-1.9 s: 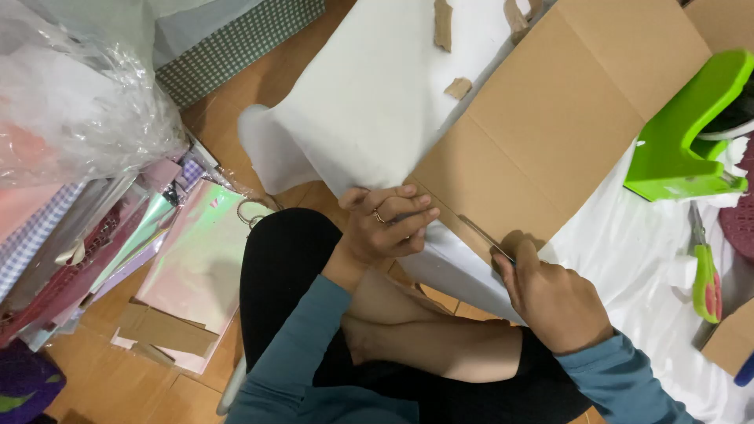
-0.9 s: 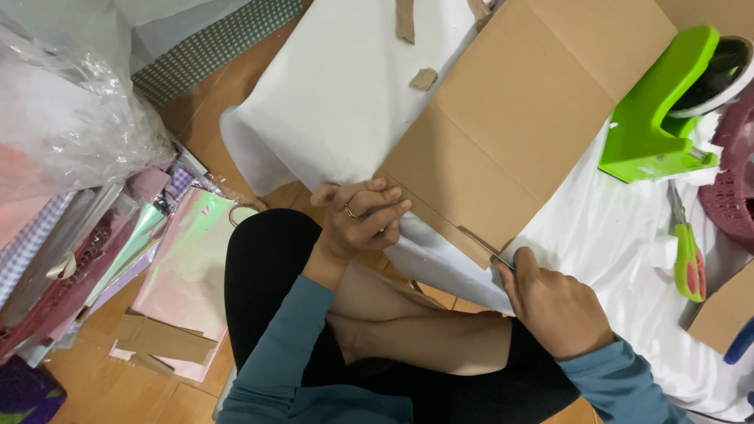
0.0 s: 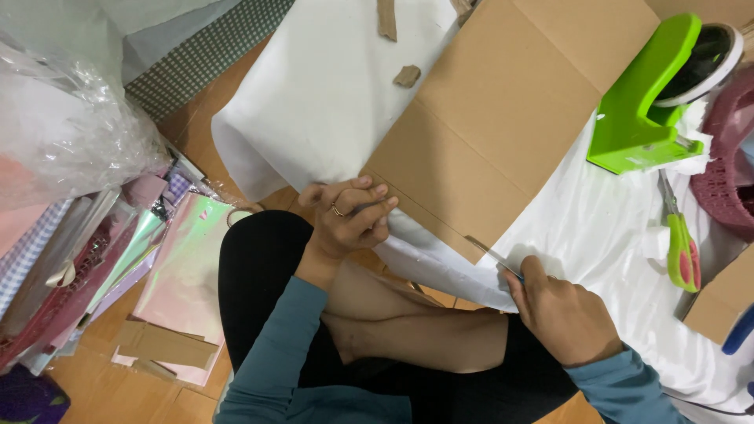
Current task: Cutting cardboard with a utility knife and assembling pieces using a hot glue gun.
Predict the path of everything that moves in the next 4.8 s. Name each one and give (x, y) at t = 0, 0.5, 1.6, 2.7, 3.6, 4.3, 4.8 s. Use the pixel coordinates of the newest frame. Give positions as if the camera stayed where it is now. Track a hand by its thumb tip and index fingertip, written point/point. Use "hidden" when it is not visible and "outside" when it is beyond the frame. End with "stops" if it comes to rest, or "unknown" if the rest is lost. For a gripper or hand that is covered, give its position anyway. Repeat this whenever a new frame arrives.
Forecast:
blue utility knife: (514, 272) (523, 281) (481, 233) (421, 201) (440, 217) (496, 255) (521, 276)
right hand: (507, 281)/(537, 287) (515, 290)/(543, 294) (472, 239)/(489, 242) (405, 202)/(432, 203) (425, 222)/(451, 223) (488, 266)/(516, 266) (514, 285)/(539, 286)

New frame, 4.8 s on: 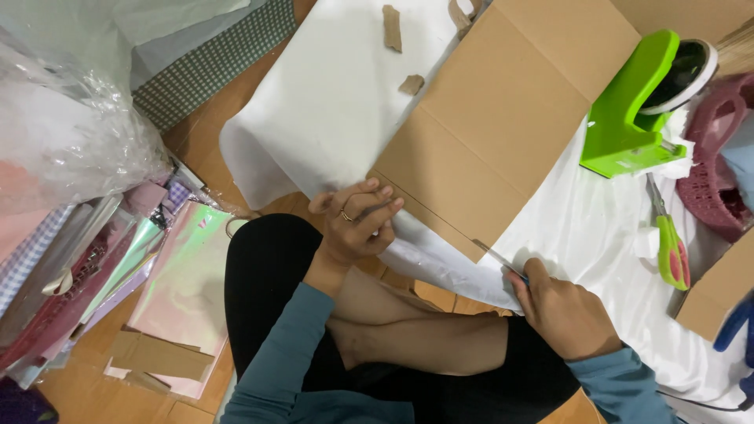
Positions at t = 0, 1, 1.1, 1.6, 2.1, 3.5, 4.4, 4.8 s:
blue utility knife: (520, 276) (546, 305) (549, 309) (602, 356) outside (588, 408) (524, 293) (522, 289)
flat white foam block: hidden hidden hidden (660, 158) (660, 158) (612, 128) (394, 143) (393, 150)
left hand: (376, 212)/(400, 204) (421, 221)/(426, 213) (419, 221)/(434, 220) (504, 256)/(514, 257) (642, 265)/(680, 231) (627, 158)/(592, 147) (400, 165)/(375, 161) (398, 173)/(373, 169)
right hand: (513, 284)/(537, 285) (539, 308)/(546, 317) (540, 312)/(545, 322) (598, 347)/(582, 363) outside (602, 402)/(578, 399) (494, 270)/(507, 271) (489, 269)/(504, 270)

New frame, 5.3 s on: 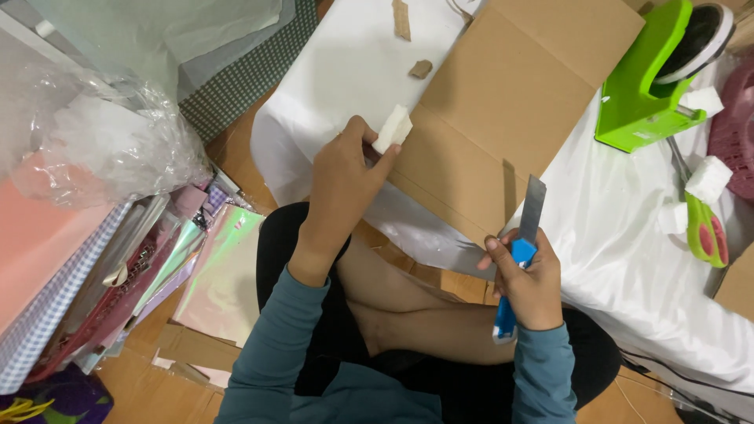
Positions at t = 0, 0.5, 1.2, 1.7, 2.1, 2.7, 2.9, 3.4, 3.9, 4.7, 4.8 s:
blue utility knife: (523, 253) (487, 173) (461, 144) (456, 145) (456, 143) (461, 146) (463, 149) (504, 174) (534, 200) (572, 235) (574, 238)
flat white foam block: (394, 130) (397, 131) (399, 132) (366, 119) stops
left hand: (397, 146)/(374, 145) (398, 148)/(376, 146) (396, 146)/(376, 143) (364, 104)/(340, 73) (445, 209)/(429, 163) (444, 215)/(434, 164) (447, 213)/(433, 164) (446, 214)/(433, 165) (449, 217)/(435, 168) stops
right hand: (492, 239)/(504, 241) (472, 169)/(489, 175) (440, 140)/(460, 148) (442, 145)/(459, 141) (445, 145)/(460, 136) (448, 146)/(465, 138) (452, 151)/(470, 140) (492, 176)/(510, 171) (528, 203)/(552, 210) (562, 244)/(588, 243) (561, 245)/(587, 244)

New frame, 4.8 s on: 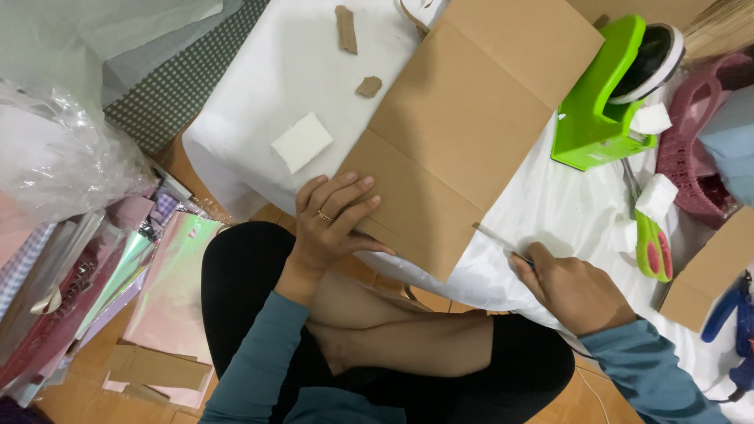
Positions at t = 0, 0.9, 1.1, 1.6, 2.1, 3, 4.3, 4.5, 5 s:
blue utility knife: (525, 259) (443, 193) (416, 175) (403, 171) (402, 171) (426, 181) (460, 205) (469, 212) (488, 230)
left hand: (395, 251)/(374, 202) (370, 208)/(367, 200) (362, 206)/(360, 195) (350, 204)/(357, 188) (350, 203)/(358, 188) (346, 206)/(362, 185) (346, 207)/(367, 187) stops
right hand: (513, 267)/(538, 265) (426, 196)/(454, 196) (405, 178)/(434, 185) (393, 177)/(429, 188) (392, 174)/(427, 188) (417, 196)/(447, 190) (454, 221)/(481, 213) (461, 226)/(488, 218) (483, 244)/(514, 242)

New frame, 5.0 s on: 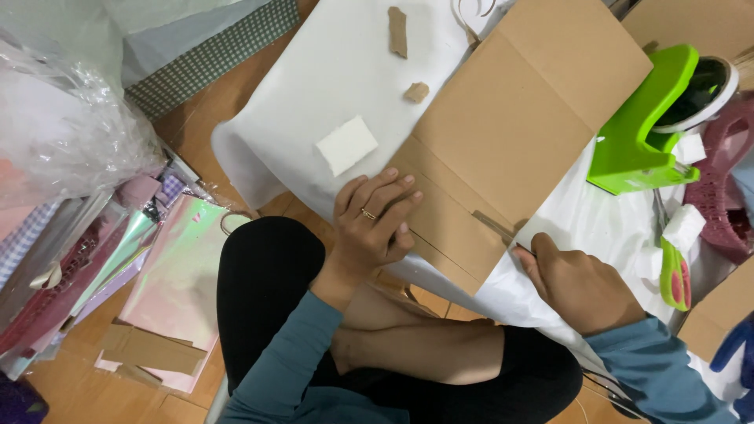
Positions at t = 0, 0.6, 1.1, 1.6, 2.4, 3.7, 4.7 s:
blue utility knife: (523, 247) (545, 271) (550, 276) (546, 252) (464, 215) (444, 189) (464, 205)
left hand: (400, 219)/(420, 198) (405, 219)/(423, 199) (406, 218)/(420, 204) (398, 222)/(415, 210) (393, 227)/(408, 207) (393, 233)/(405, 212) (392, 237)/(408, 213)
right hand: (517, 261)/(549, 262) (537, 284)/(565, 286) (547, 289)/(556, 291) (538, 270)/(538, 257) (458, 226)/(456, 197) (434, 195)/(464, 198) (457, 215)/(485, 218)

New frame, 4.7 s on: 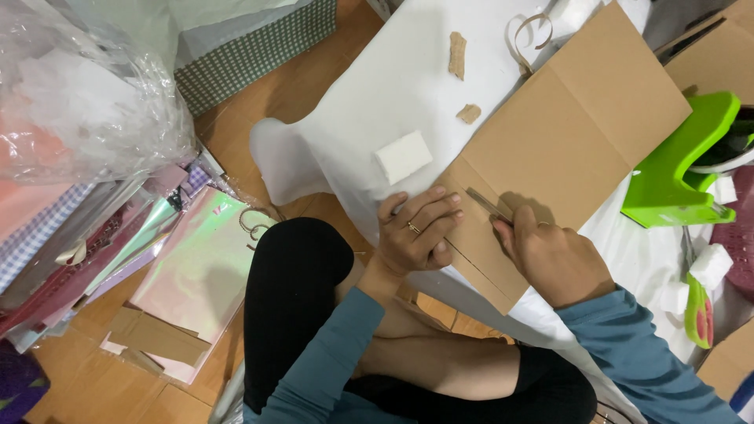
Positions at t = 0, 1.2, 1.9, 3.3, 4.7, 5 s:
blue utility knife: (509, 219) (540, 254) (558, 279) (566, 294) (527, 332) (519, 360)
large creased cardboard sheet: (557, 155) (557, 155) (557, 155) (557, 155) (557, 155) (514, 189)
left hand: (444, 243)/(458, 221) (445, 241)/(462, 219) (445, 241)/(464, 220) (449, 238)/(464, 220) (461, 287)/(464, 285) (473, 291)/(465, 257)
right hand: (501, 228)/(528, 234) (531, 262)/(562, 248) (551, 286)/(583, 296) (554, 299)/(583, 307) (509, 308)/(506, 306) (495, 339)/(494, 343)

